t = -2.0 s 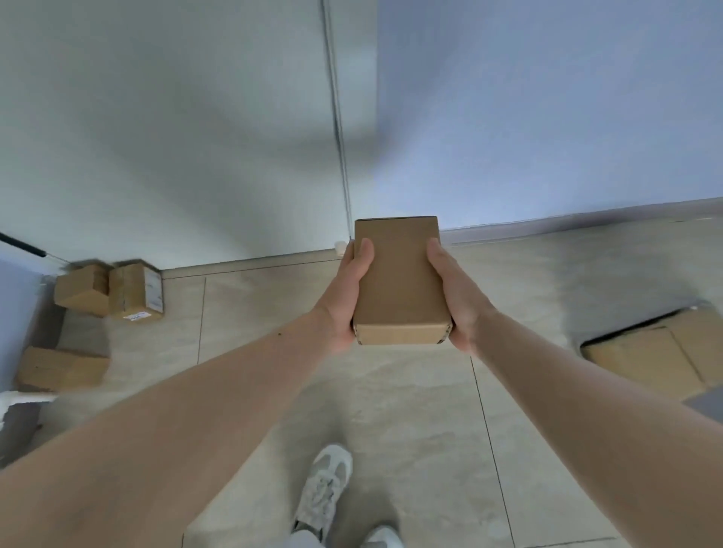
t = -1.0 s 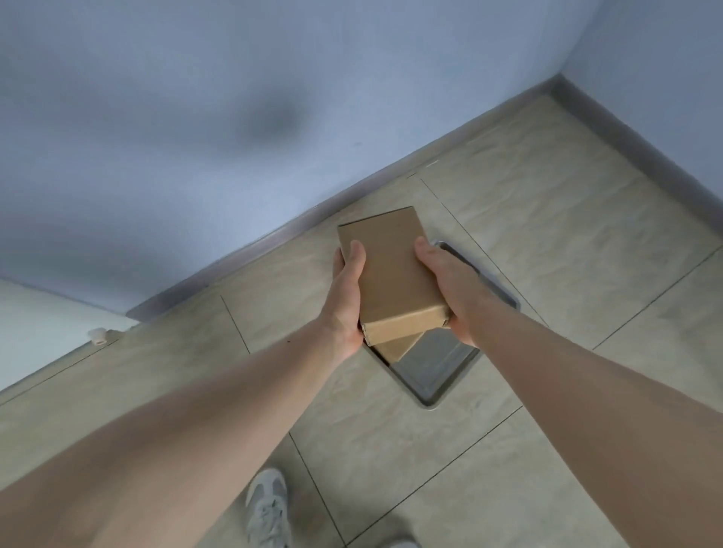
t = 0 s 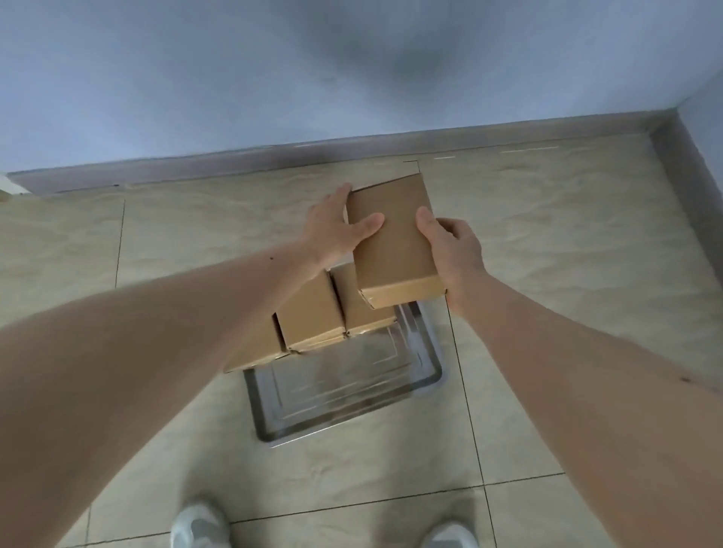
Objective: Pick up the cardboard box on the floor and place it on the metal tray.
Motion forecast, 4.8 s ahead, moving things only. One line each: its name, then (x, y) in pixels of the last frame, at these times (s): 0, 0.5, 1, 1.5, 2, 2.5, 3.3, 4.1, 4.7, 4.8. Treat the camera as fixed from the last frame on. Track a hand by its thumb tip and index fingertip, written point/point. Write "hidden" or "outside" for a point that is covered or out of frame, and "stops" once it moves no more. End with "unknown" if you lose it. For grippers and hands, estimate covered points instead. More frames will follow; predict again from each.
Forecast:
plain brown cardboard box: (395, 240) (378, 291) (368, 311) (369, 314) (371, 315) (370, 309) (193, 398) hidden hidden hidden
left hand: (384, 214)/(350, 183) (366, 260)/(343, 230) (358, 271)/(328, 245) (364, 272)/(334, 244) (367, 274)/(336, 243) (348, 276)/(317, 246) outside outside outside outside
right hand: (418, 209)/(427, 223) (394, 253)/(398, 262) (376, 263)/(381, 268) (378, 268)/(380, 270) (381, 268)/(385, 272) (382, 261)/(390, 266) outside/(35, 253) outside outside outside

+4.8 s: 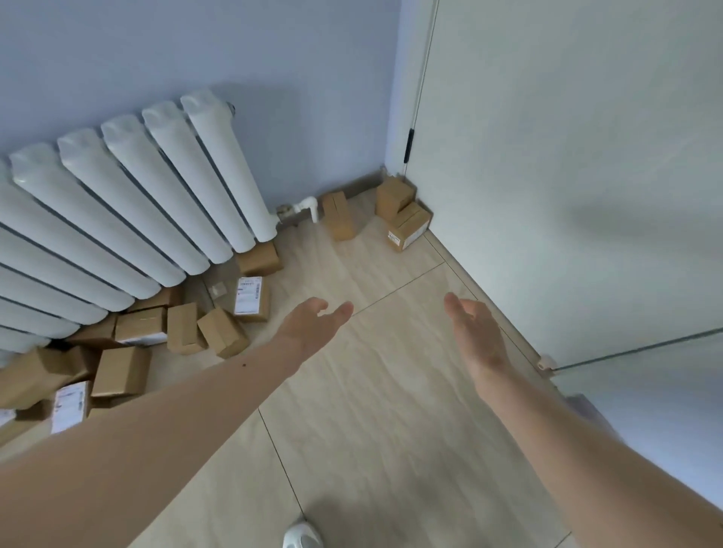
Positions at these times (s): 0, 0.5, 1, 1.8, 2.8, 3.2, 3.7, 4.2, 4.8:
taped brown cardboard box: (338, 216) (338, 216) (338, 216) (332, 208) (364, 158) (384, 145) (440, 186) (602, 341) outside
left hand: (350, 296)/(327, 299) (327, 191)/(317, 208) (317, 171)/(314, 186) (330, 206)/(326, 216) (350, 160)/(351, 156) (364, 131)/(357, 129) (432, 163)/(432, 183) (614, 315)/(602, 318) outside
right hand: (452, 289)/(457, 295) (410, 180)/(417, 193) (356, 145)/(365, 159) (336, 204)/(348, 210) (362, 136)/(383, 163) (383, 131)/(398, 147) (452, 156)/(445, 194) (649, 340)/(622, 353) outside

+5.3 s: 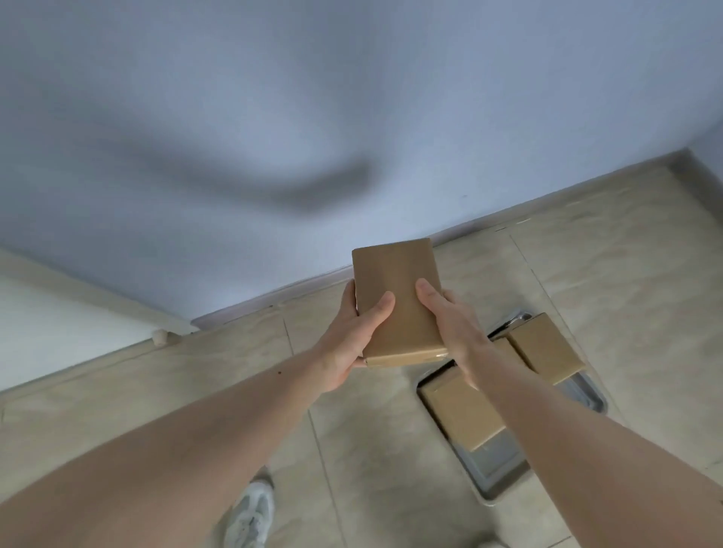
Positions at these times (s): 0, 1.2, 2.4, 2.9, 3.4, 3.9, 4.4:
taped brown cardboard box: (399, 302) (487, 388) (504, 417) stops
left hand: (398, 286)/(371, 273) (488, 377)/(462, 383) (500, 404)/(487, 404) unknown
right hand: (417, 278)/(412, 292) (488, 364)/(484, 363) (495, 388)/(486, 381) unknown

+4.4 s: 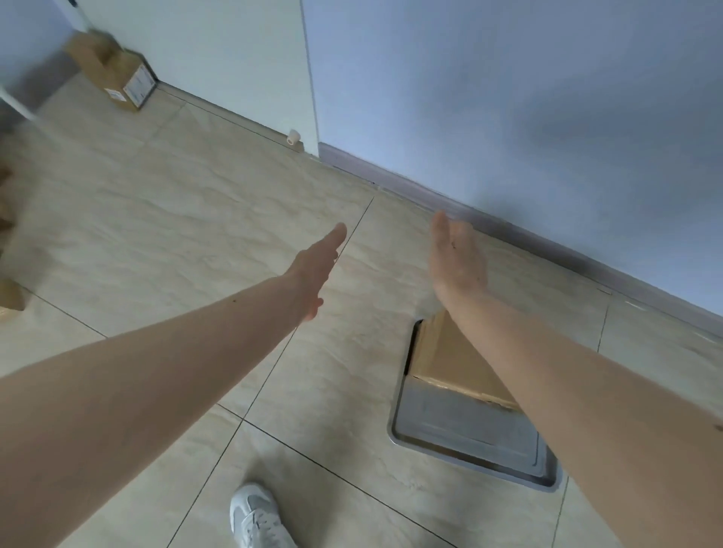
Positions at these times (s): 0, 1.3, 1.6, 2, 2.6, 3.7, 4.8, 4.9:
cardboard box with white labels: (128, 80) (128, 80) (128, 80) (128, 80) (128, 80) (127, 83) (67, 14) (64, 8)
left hand: (348, 223)/(344, 250) outside outside outside outside/(9, 33) (89, 73)/(100, 85) outside/(51, 2) outside
right hand: (441, 204)/(427, 236) outside outside outside outside/(74, 8) (106, 65)/(125, 78) outside/(75, 7) outside

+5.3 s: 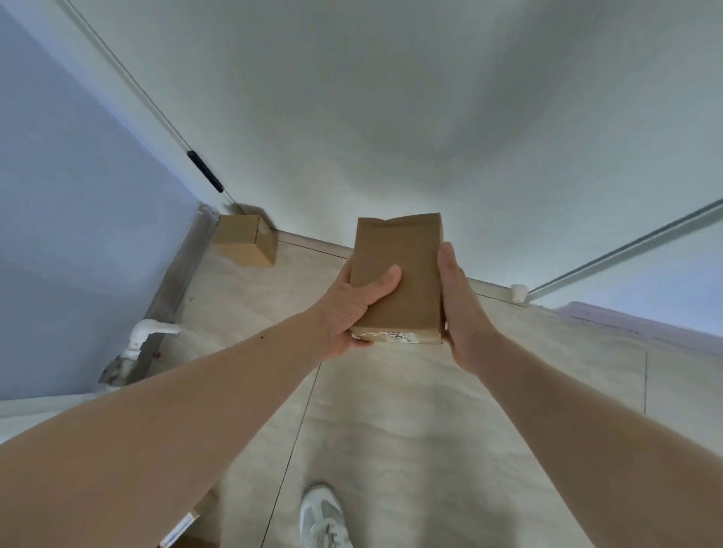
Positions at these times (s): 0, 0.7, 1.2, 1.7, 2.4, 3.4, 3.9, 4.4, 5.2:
cardboard box with white labels: (398, 278) outside outside outside outside outside outside outside outside
left hand: (404, 271)/(384, 259) outside outside outside outside outside outside outside outside
right hand: (440, 241)/(418, 255) outside outside outside outside outside outside outside outside

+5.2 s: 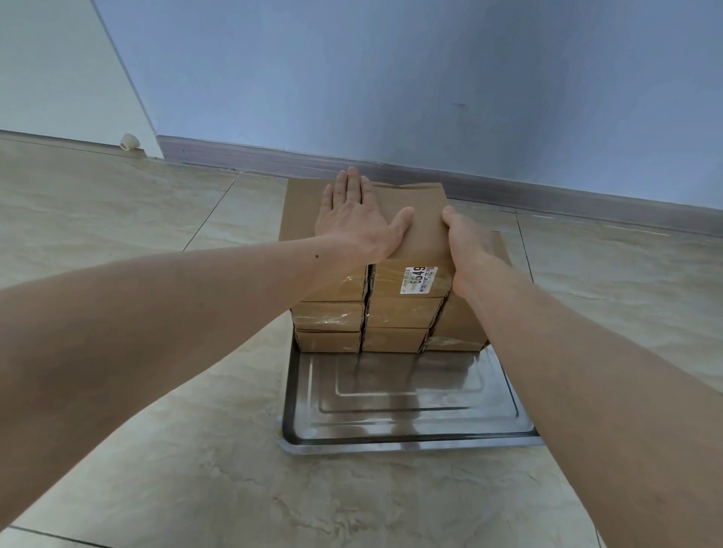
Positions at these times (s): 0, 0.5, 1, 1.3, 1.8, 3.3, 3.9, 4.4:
left hand: (405, 207)/(358, 172) (405, 201)/(358, 167) (392, 161)/(359, 147) (355, 123)/(326, 122) outside outside outside outside
right hand: (442, 208)/(438, 224) (443, 189)/(448, 213) (444, 157)/(460, 170) (439, 104)/(442, 140) outside outside outside outside

